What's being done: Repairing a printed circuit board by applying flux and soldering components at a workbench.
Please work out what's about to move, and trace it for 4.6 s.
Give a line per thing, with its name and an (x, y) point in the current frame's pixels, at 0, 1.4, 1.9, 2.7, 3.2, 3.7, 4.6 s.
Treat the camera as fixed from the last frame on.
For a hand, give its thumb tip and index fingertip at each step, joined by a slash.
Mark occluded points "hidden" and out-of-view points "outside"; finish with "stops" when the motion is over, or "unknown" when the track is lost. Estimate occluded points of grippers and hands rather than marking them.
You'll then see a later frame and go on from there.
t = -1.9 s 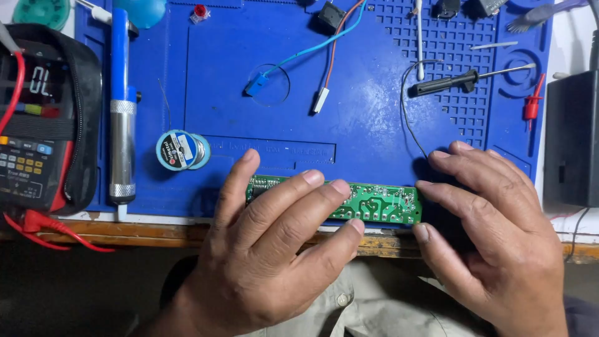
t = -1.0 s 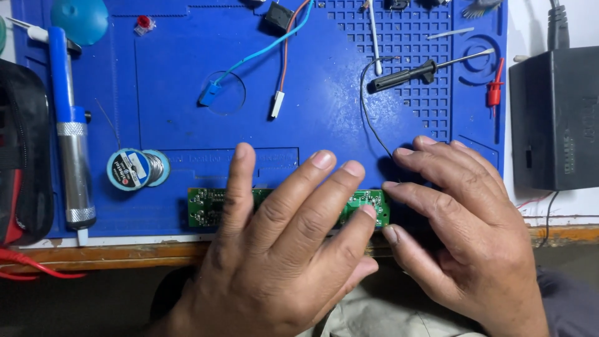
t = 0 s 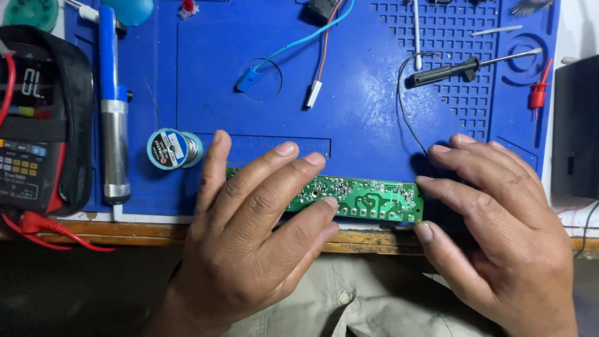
long green and brown circuit board: (325, 196) (334, 151) (337, 156) (320, 200) (313, 201) (315, 197) (309, 230)
small black cube relay: hidden hidden hidden hidden (470, 164) (470, 164) (387, 283)
left hand: (341, 214)/(328, 207) (312, 165)/(329, 116) (316, 168)/(325, 133) (308, 216)/(294, 206) (308, 212)/(303, 185) (309, 227)/(303, 186) outside/(406, 300)
right hand: (421, 222)/(422, 183) (429, 197)/(434, 158) (430, 197)/(431, 162) (437, 211)/(432, 185) (469, 200)/(462, 172) outside (393, 331)/(418, 299)

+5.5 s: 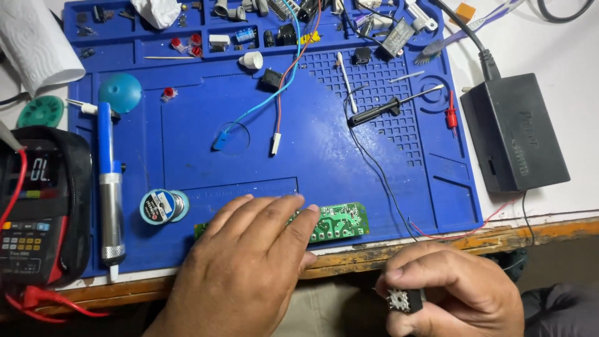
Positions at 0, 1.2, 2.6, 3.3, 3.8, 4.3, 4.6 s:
long green and brown circuit board: (285, 227) (313, 296) (325, 319) (324, 322) (324, 324) (323, 326) (318, 315)
small black cube relay: (404, 300) (369, 240) (359, 250) (362, 251) (359, 252) (362, 256) (373, 252)
left hand: (312, 249)/(314, 211) (296, 297)/(331, 263) (319, 330)/(342, 267) (317, 332)/(343, 266) outside/(337, 271) outside/(339, 272) (306, 325)/(334, 267)
right hand: (393, 321)/(393, 277) (388, 273)/(382, 234) (371, 283)/(377, 249) (374, 284)/(380, 251) (371, 288)/(376, 253) (374, 292)/(380, 255) (388, 289)/(394, 256)

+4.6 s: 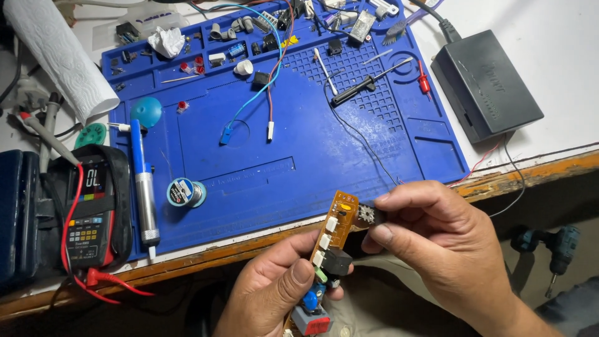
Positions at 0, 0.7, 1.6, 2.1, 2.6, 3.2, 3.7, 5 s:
long green and brown circuit board: (320, 267) (322, 269) (330, 277) (334, 287) (334, 271) (330, 274) (328, 273) (278, 201)
small black cube relay: (371, 215) (364, 216) (362, 223) (367, 232) (376, 237) hidden hidden hidden
left hand: (305, 268)/(336, 233) (311, 270)/(342, 233) (320, 280)/(352, 248) (338, 298)/(355, 247) (346, 304)/(344, 241) (345, 285)/(330, 243) (343, 285)/(330, 245) (283, 188)/(292, 173)
right hand: (380, 237)/(381, 207) (369, 235)/(375, 202) (362, 239)/(375, 213) (368, 255)/(377, 221) (371, 264)/(376, 223) (375, 245)/(362, 218) (384, 239)/(360, 210) (344, 195)/(338, 183)

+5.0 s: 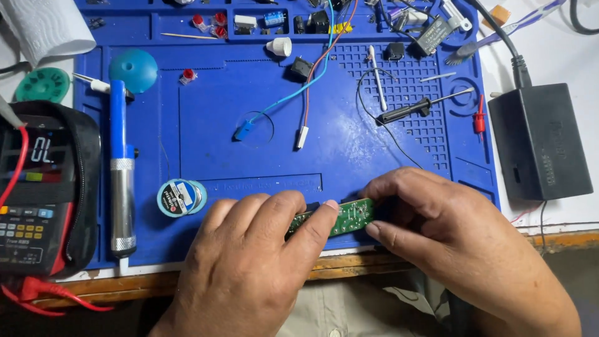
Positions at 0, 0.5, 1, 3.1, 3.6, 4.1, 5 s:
long green and brown circuit board: (299, 227) (328, 252) (373, 221) hidden hidden hidden (306, 287)
small amber glass flux bottle: hidden hidden outside outside outside outside (299, 203)
white bottle cap with brush: hidden hidden outside outside hidden hidden (308, 180)
left hand: (315, 220)/(331, 206) (353, 271)/(343, 209) (353, 244)/(359, 224) unknown
right hand: (371, 230)/(367, 216) (393, 219)/(387, 193) (396, 187)/(387, 168) (423, 7)/(414, 2) outside outside (283, 166)/(351, 176)

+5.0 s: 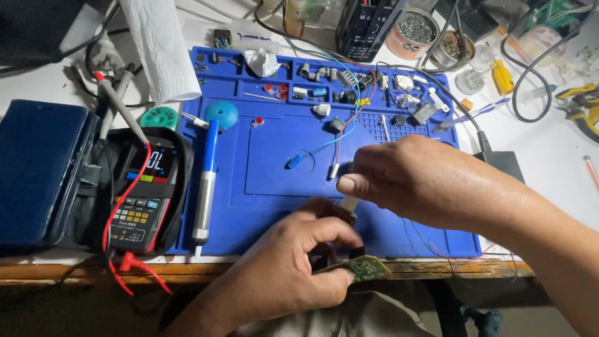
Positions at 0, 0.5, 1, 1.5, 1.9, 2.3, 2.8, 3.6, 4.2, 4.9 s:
long green and brown circuit board: (354, 270) (358, 319) (358, 336) (373, 332) (371, 331) (361, 281) (328, 272) stops
small black cube relay: (357, 252) (368, 308) (376, 334) (385, 322) (383, 321) (361, 263) (339, 218) stops
small amber glass flux bottle: (341, 217) (351, 255) (360, 272) (366, 267) (365, 264) (331, 234) (310, 215) stops
white bottle cap with brush: (350, 200) (363, 241) (382, 249) (379, 250) (388, 240) (465, 208) (424, 255) (402, 245) (398, 242) (409, 239)
left hand: (348, 278)/(360, 258) (349, 316)/(371, 300) outside/(378, 325) (368, 332)/(384, 319) (361, 329)/(384, 313) (355, 291)/(361, 265) (348, 239)/(347, 228) (351, 240)/(349, 228) (351, 242)/(349, 226) (350, 240)/(345, 225)
right hand: (341, 186)/(383, 197) (356, 226)/(404, 244) (395, 259)/(386, 254) (390, 247)/(376, 247) (402, 248)/(379, 236) (472, 222)/(448, 197) (419, 261)/(428, 229) (397, 252)/(405, 223) (392, 246)/(399, 225) (402, 243)/(409, 222)

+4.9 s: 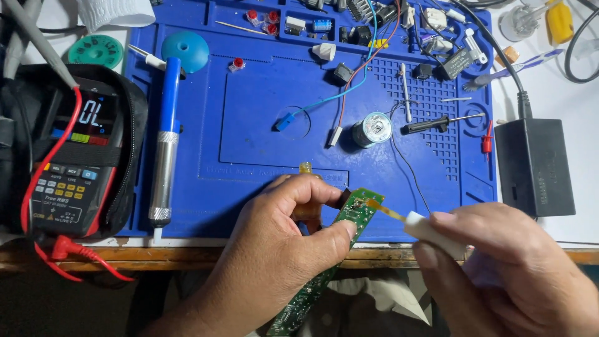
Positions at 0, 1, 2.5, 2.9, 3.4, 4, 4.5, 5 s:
long green and brown circuit board: (324, 264) (326, 265) (324, 264) (328, 264) (329, 264) (329, 266) (329, 265) (378, 293)
small black cube relay: (343, 198) (346, 198) (348, 201) (349, 202) (348, 203) (349, 203) (349, 203) (408, 290)
small amber glass flux bottle: (306, 187) (308, 188) (308, 194) (309, 185) (311, 190) (311, 194) (310, 192) (353, 228)
white bottle cap with brush: (433, 234) (413, 247) (404, 243) (448, 241) (424, 239) (423, 239) (421, 246) (500, 238)
left hand: (353, 226)/(348, 207) (354, 228)/(350, 207) (351, 232)/(349, 208) (354, 233)/(350, 212) (354, 235)/(349, 212) (356, 235)/(349, 214) (356, 235)/(350, 213) (392, 301)/(394, 274)
right hand: (423, 238)/(437, 214) (401, 250)/(419, 231) (393, 251)/(408, 228) (439, 245)/(458, 216) (416, 249)/(431, 220) (410, 247)/(427, 226) (402, 251)/(421, 231) (509, 251)/(497, 210)

